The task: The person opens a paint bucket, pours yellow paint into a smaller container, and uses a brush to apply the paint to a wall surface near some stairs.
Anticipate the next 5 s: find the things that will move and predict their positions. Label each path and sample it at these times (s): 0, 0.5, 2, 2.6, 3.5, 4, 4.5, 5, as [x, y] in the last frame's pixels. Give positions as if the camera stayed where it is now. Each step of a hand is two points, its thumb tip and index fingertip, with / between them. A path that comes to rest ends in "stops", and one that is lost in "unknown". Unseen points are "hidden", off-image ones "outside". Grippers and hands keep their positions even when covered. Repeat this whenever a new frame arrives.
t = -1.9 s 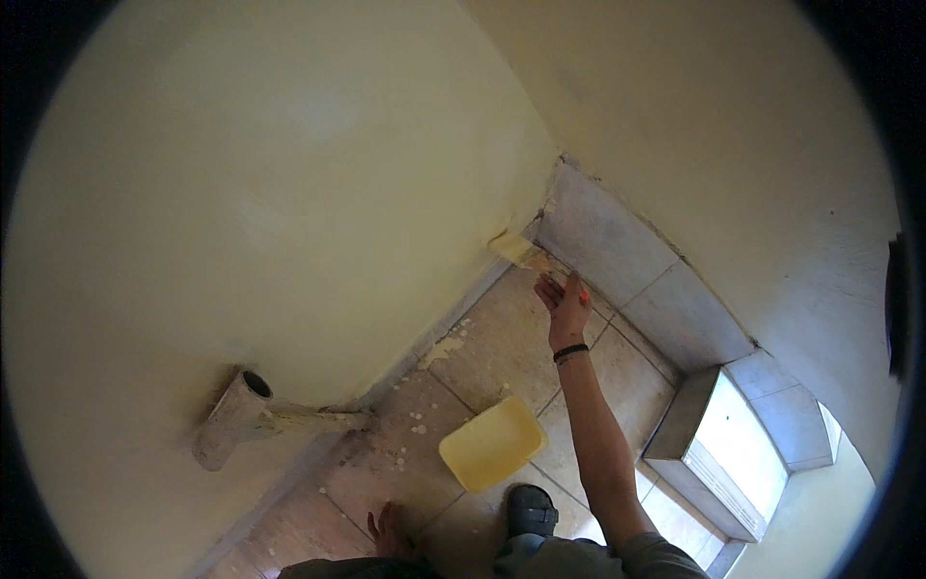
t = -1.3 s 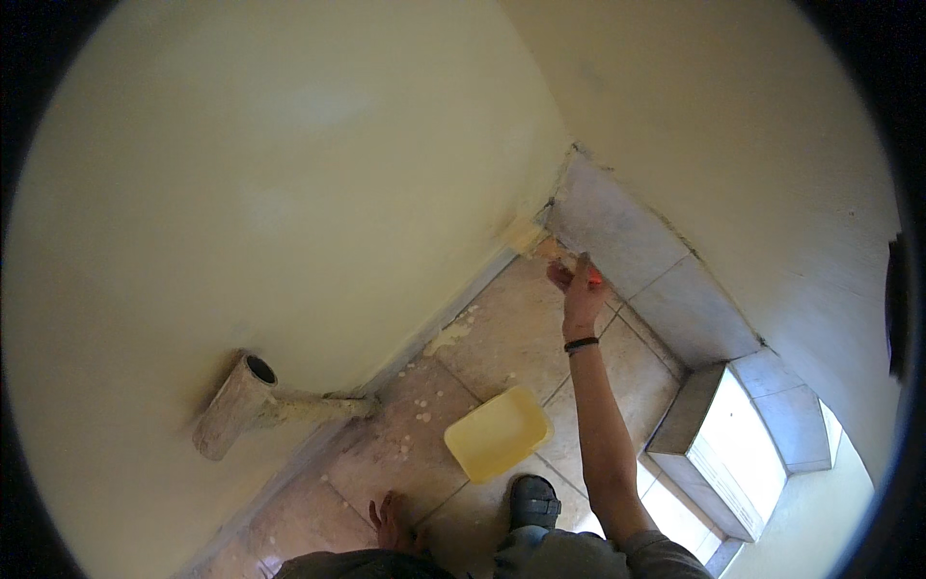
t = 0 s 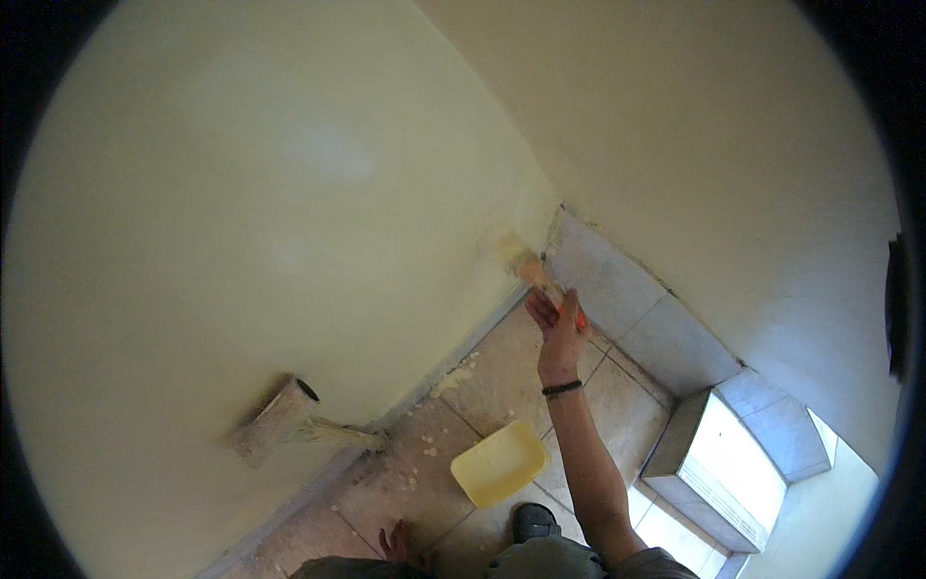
orange-handled paintbrush: [532, 271] [533, 199] [531, 310] [543, 285] [573, 230] [566, 239] [558, 278] [557, 257]
right hand: [576, 289]/[560, 288] [601, 242]/[571, 237] [562, 310]/[551, 314] [568, 282]/[562, 290] [603, 255]/[588, 256] [596, 248]/[584, 252] [585, 287]/[576, 287] [554, 283]/[562, 278]

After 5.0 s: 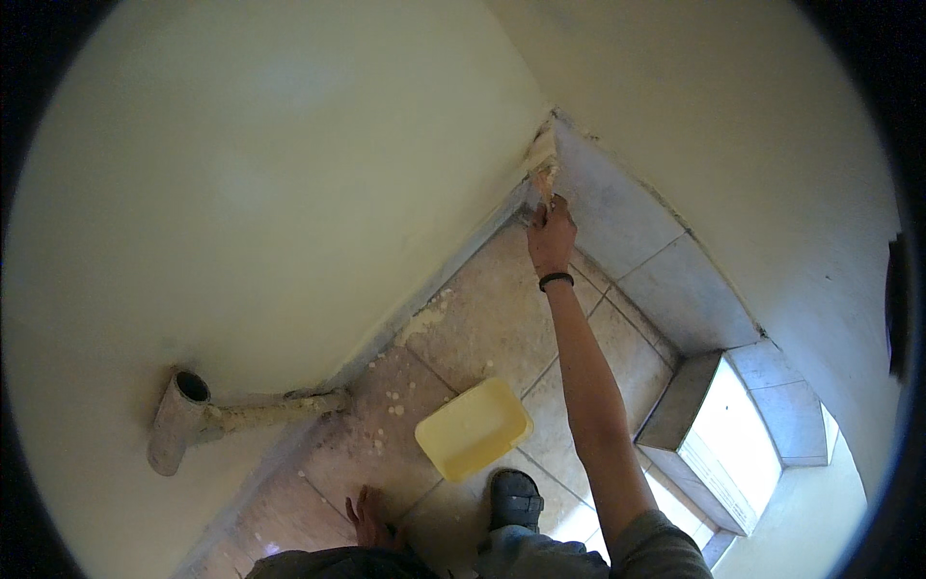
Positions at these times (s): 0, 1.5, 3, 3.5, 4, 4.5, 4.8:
orange-handled paintbrush: [544, 177] [543, 162] [529, 206] [522, 206] [519, 203] [551, 188] [517, 227]
right hand: [539, 208]/[549, 202] [538, 197]/[551, 190] [546, 208]/[551, 223] [541, 206]/[550, 218] [535, 208]/[549, 214] [576, 199]/[570, 211] [527, 234]/[533, 244]

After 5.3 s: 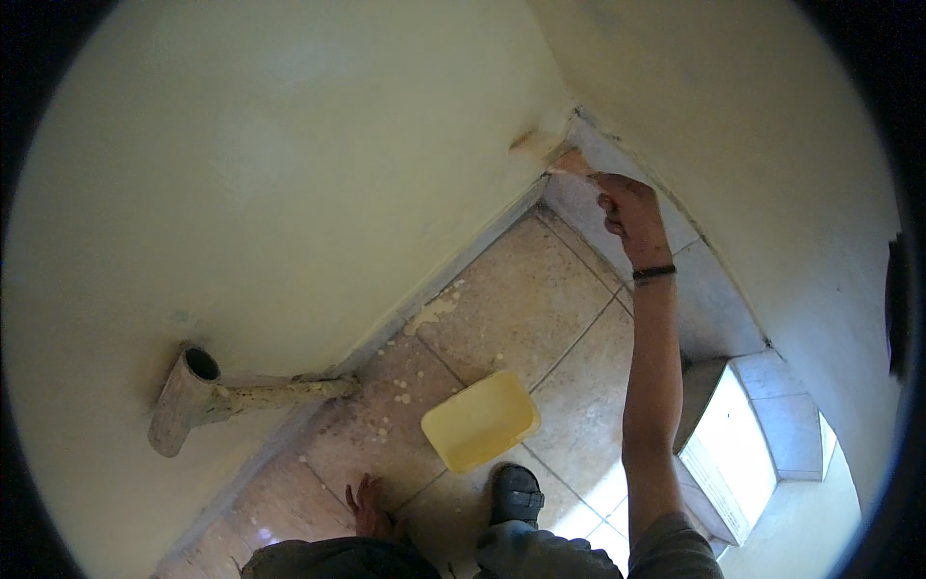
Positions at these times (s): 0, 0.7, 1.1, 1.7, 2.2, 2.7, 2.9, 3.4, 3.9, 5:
orange-handled paintbrush: [573, 162] [594, 140] [573, 192] [586, 176] [583, 165] [576, 195] [575, 178] [567, 175] [572, 160] [574, 149]
right hand: [597, 184]/[592, 194] [616, 174]/[606, 175] [588, 205]/[589, 214] [600, 196]/[598, 203] [599, 191]/[599, 201] [592, 209]/[594, 214] [590, 192]/[599, 190] [570, 198]/[581, 195] [573, 185]/[584, 182] [600, 200]/[585, 198]

